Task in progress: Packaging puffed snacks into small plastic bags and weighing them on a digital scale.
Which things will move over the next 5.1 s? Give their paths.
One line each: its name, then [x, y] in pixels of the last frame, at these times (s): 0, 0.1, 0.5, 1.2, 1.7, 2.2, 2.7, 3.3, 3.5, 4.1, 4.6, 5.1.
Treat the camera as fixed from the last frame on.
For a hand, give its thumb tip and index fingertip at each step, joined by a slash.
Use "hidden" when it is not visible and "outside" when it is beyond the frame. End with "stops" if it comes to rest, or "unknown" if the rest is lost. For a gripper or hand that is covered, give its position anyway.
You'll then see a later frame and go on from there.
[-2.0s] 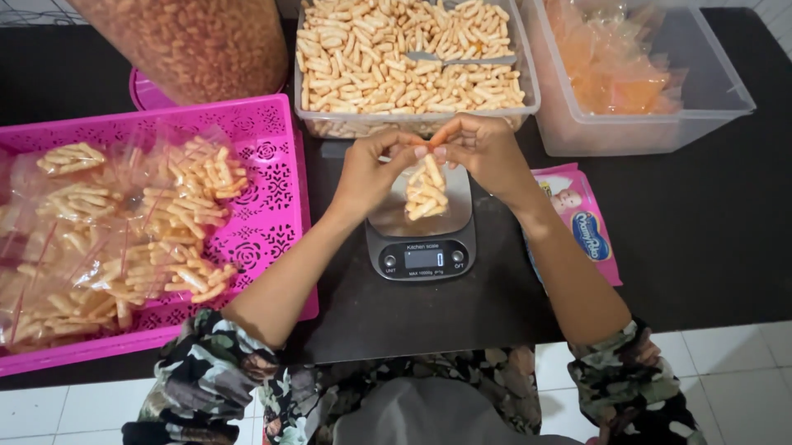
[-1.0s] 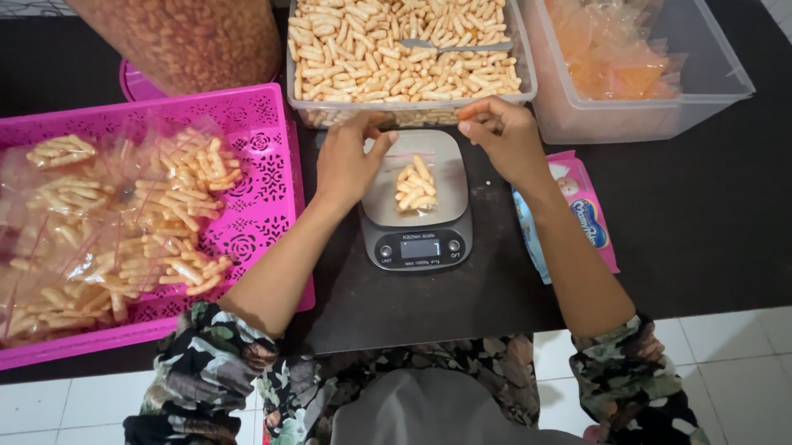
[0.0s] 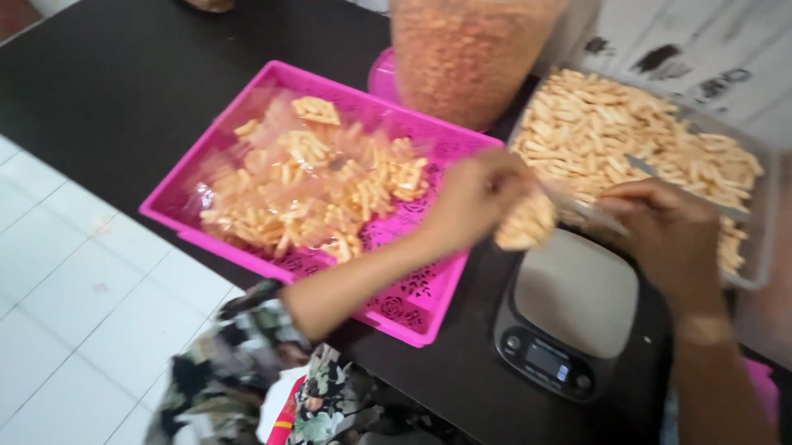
small clear zip bag of puffed snacks: [526, 216] [453, 164] [325, 114] stops
small clear zip bag of puffed snacks: hidden hidden hidden hidden outside [712, 162] [686, 145] [663, 142] [682, 142] [639, 151] [633, 149] [623, 144]
metal spoon: [674, 185] [674, 185] [674, 185] [674, 185] [674, 185] [674, 185] [674, 185] [670, 188] [668, 189] [664, 191] [695, 176] [727, 167]
left hand: [527, 179]/[533, 184] [429, 136]/[441, 131] [298, 100]/[277, 45] [631, 194]/[657, 149] [682, 211]/[709, 183] [674, 154]/[671, 131] [643, 136]/[646, 144] [619, 131]/[614, 136] [664, 196]/[695, 105] [642, 182]/[653, 126] [635, 175]/[654, 136] [616, 166]/[625, 140]
right hand: [608, 200]/[605, 201] [617, 189]/[625, 183] [641, 198]/[644, 194] outside outside [752, 172]/[757, 172] [734, 137]/[735, 139] [706, 153]/[698, 149] [696, 153]/[684, 153] [686, 223]/[684, 206] [717, 190]/[729, 177] [789, 157]/[774, 152]

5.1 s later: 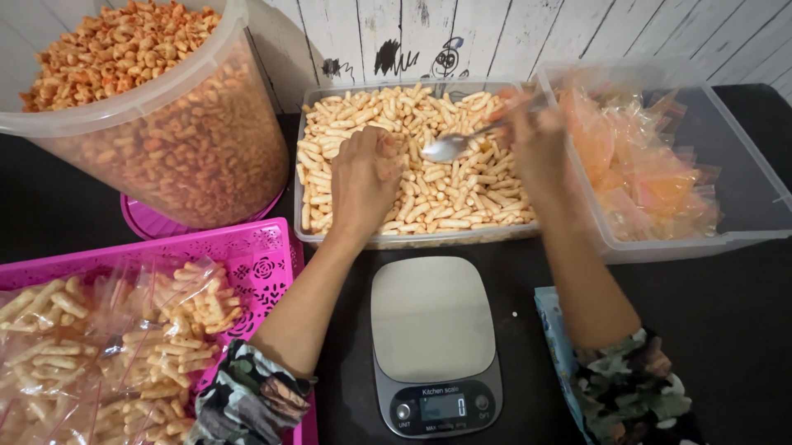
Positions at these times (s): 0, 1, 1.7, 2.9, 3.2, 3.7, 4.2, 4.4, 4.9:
small clear zip bag of puffed snacks: [391, 153] [407, 158] [414, 149] [385, 154] [401, 156] [395, 147] [396, 150] [400, 153] [409, 154]
metal spoon: [476, 135] [487, 129] [462, 130] [469, 146] [472, 123] [510, 109] [486, 139] [488, 125] [484, 110]
left hand: [400, 174]/[389, 150] [412, 174]/[401, 148] [439, 160]/[420, 137] [390, 163]/[381, 140] [414, 164]/[403, 140] [406, 159]/[397, 121] [400, 168]/[391, 138] [408, 165]/[395, 144] [434, 160]/[418, 123]
right hand: [513, 105]/[503, 102] [512, 103]/[518, 89] [483, 106]/[474, 82] [505, 118]/[506, 110] [508, 96]/[509, 82] [532, 85]/[531, 67] [520, 114]/[523, 105] [529, 97]/[527, 86] [532, 74]/[530, 59]

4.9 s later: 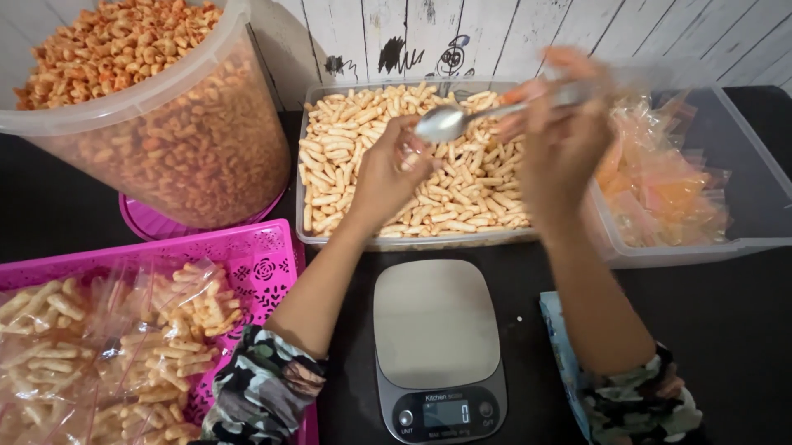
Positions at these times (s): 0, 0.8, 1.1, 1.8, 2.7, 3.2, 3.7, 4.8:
small clear zip bag of puffed snacks: [415, 155] [412, 178] [435, 193] [442, 311] [429, 300] [95, 318] stops
metal spoon: [495, 111] [488, 150] [488, 150] [488, 150] [488, 150] [488, 150] [488, 150] hidden
left hand: [440, 162]/[425, 123] [405, 126]/[427, 101] [441, 153]/[459, 113] [407, 298]/[412, 280] [419, 294]/[425, 284] outside [405, 224]/[403, 182] [487, 169]/[479, 142]
right hand: [546, 74]/[545, 59] [488, 116]/[529, 75] [442, 166]/[445, 145] [465, 285]/[465, 265] [442, 281]/[439, 273] [436, 227]/[435, 225] [587, 176]/[593, 182] [466, 143]/[474, 150]

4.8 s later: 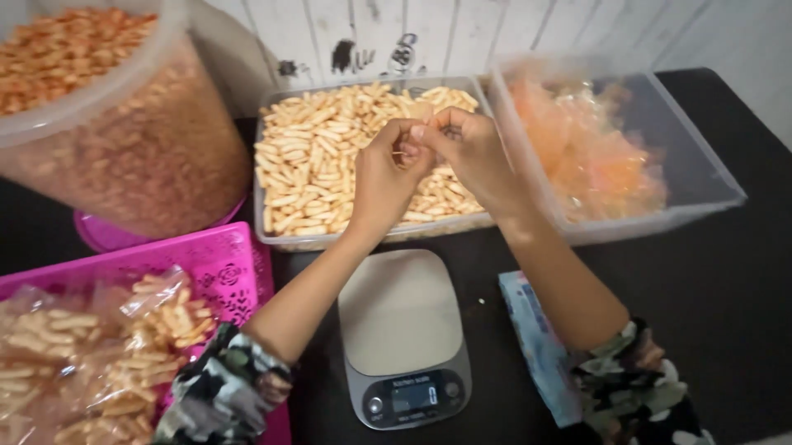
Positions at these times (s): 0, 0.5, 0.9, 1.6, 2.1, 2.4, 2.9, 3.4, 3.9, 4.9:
small clear zip bag of puffed snacks: [418, 130] [383, 109] [391, 136] [395, 151] [348, 129] [337, 131] [335, 153] [362, 159] [358, 148] [357, 149]
metal spoon: hidden hidden hidden hidden [433, 152] [439, 150] [453, 121] [451, 150] [437, 120] [440, 135]
left hand: [434, 154]/[424, 129] [376, 141]/[371, 156] [401, 156]/[392, 165] [413, 171]/[407, 127] [347, 149]/[342, 113] [338, 147]/[331, 120] [321, 151]/[312, 132] [366, 175]/[358, 154] [363, 165]/[354, 141] [360, 165]/[357, 127]
right hand: [412, 130]/[420, 136] [391, 144]/[391, 147] [412, 148]/[405, 143] [414, 153]/[402, 144] [449, 148]/[442, 151] [452, 153]/[447, 152] [474, 80]/[467, 85] [459, 122]/[449, 125] [473, 89]/[469, 83] [457, 106]/[448, 103]

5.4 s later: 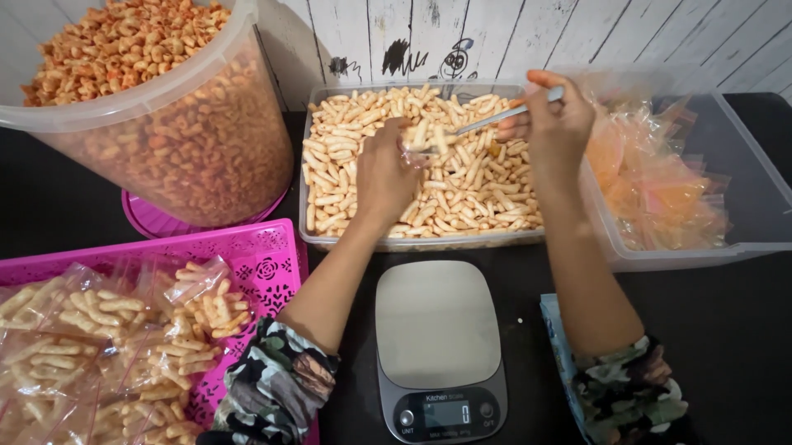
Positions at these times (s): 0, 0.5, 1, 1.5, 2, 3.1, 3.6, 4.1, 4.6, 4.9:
small clear zip bag of puffed snacks: [413, 155] [415, 147] [400, 145] [412, 146] [417, 150] [442, 326] [438, 327] [429, 327] [394, 325] [15, 412]
metal spoon: [490, 120] [506, 96] [490, 135] [492, 117] [533, 97] [485, 164] stops
left hand: [413, 166]/[409, 124] [437, 156]/[421, 118] [429, 145]/[417, 105] [428, 160]/[407, 109] [433, 142]/[421, 96] [421, 302]/[427, 298] [408, 274]/[399, 252] [428, 312]/[432, 270] [390, 302]/[384, 300] outside
right hand: [532, 91]/[526, 77] [564, 68]/[554, 47] [519, 112]/[519, 101] [532, 89]/[527, 70] [586, 62]/[585, 38] [443, 300]/[444, 290] [494, 272]/[492, 258] [437, 292]/[429, 263] [413, 266]/[415, 263] [429, 219]/[435, 219]

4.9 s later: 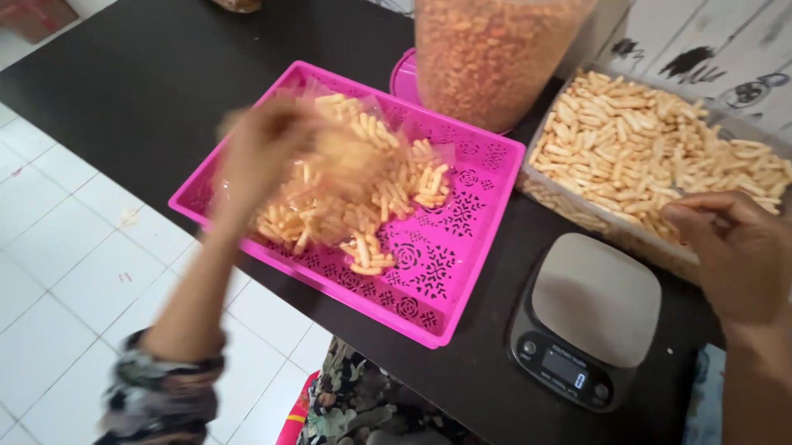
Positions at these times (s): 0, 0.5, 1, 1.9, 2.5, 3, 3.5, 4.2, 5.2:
empty small clear zip bag: hidden hidden hidden outside outside outside outside outside [760, 138]
left hand: [312, 122]/[320, 119] [531, 179]/[546, 148] [670, 219]/[684, 199] [677, 214]/[687, 204] outside outside outside outside [749, 155]/[746, 146]
right hand: [672, 205]/[680, 207] [695, 226]/[705, 218] outside outside outside outside outside outside [693, 159]/[710, 165]

